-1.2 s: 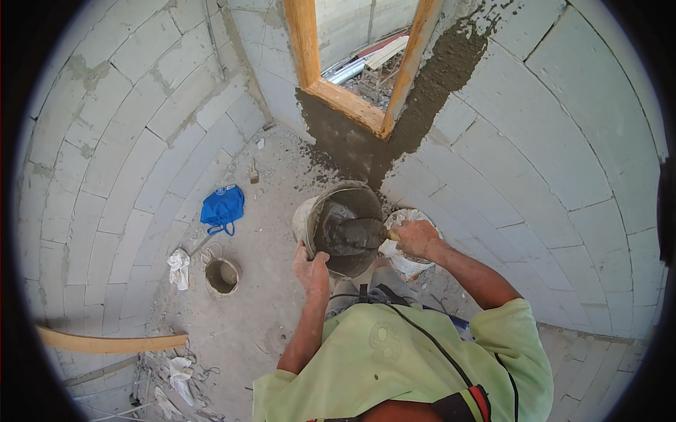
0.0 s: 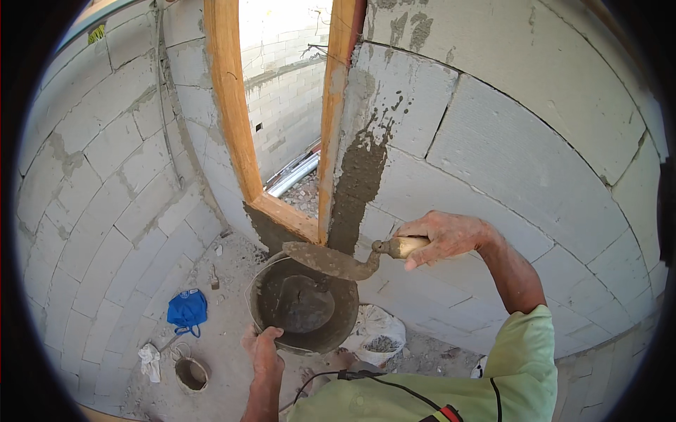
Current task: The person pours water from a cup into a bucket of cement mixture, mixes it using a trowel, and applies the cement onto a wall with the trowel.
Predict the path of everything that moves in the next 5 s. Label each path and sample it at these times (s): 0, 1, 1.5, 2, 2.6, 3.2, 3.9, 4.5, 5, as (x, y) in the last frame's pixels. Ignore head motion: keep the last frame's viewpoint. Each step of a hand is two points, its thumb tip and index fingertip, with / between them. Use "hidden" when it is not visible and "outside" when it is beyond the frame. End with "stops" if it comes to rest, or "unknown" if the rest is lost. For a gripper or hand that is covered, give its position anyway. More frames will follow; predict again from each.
grey cement bucket: (304, 302) (306, 323) (296, 313) (312, 296) (325, 300) (317, 304) (305, 290) (312, 290) (323, 302)
wooden-handled trowel: (354, 262) (355, 309) (335, 320) (363, 275) (489, 123) (359, 294) (350, 286) (501, 33) (410, 233)
left hand: (278, 332)/(272, 320) (286, 348)/(282, 333) (275, 343)/(269, 328) (282, 330)/(275, 317) (295, 332)/(289, 316) (294, 334)/(289, 313) (276, 322)/(269, 310) (283, 323)/(277, 309) (296, 332)/(291, 317)
right hand: (405, 267)/(409, 255) (379, 319)/(371, 303) (366, 331)/(365, 315) (415, 283)/(409, 257) (512, 145)/(523, 151) (384, 301)/(374, 288) (391, 293)/(380, 268) (541, 46)/(541, 69) (440, 251)/(449, 225)

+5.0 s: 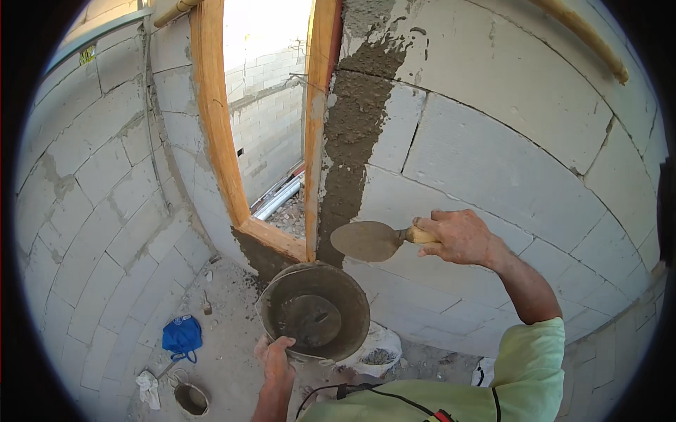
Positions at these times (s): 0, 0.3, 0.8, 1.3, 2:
grey cement bucket: (314, 312) (316, 305) (309, 300) (315, 302) (310, 295)
wooden-handled trowel: (389, 238) (364, 290) (352, 297) (343, 308) (362, 261)
left hand: (291, 343)/(284, 329) (293, 332)/(287, 320) (289, 331)/(283, 317) (298, 331)/(290, 317) (280, 329)/(271, 316)
right hand: (419, 251)/(425, 228) (387, 289)/(379, 279) (384, 301)/(374, 288) (369, 309)/(360, 296) (408, 270)/(399, 238)

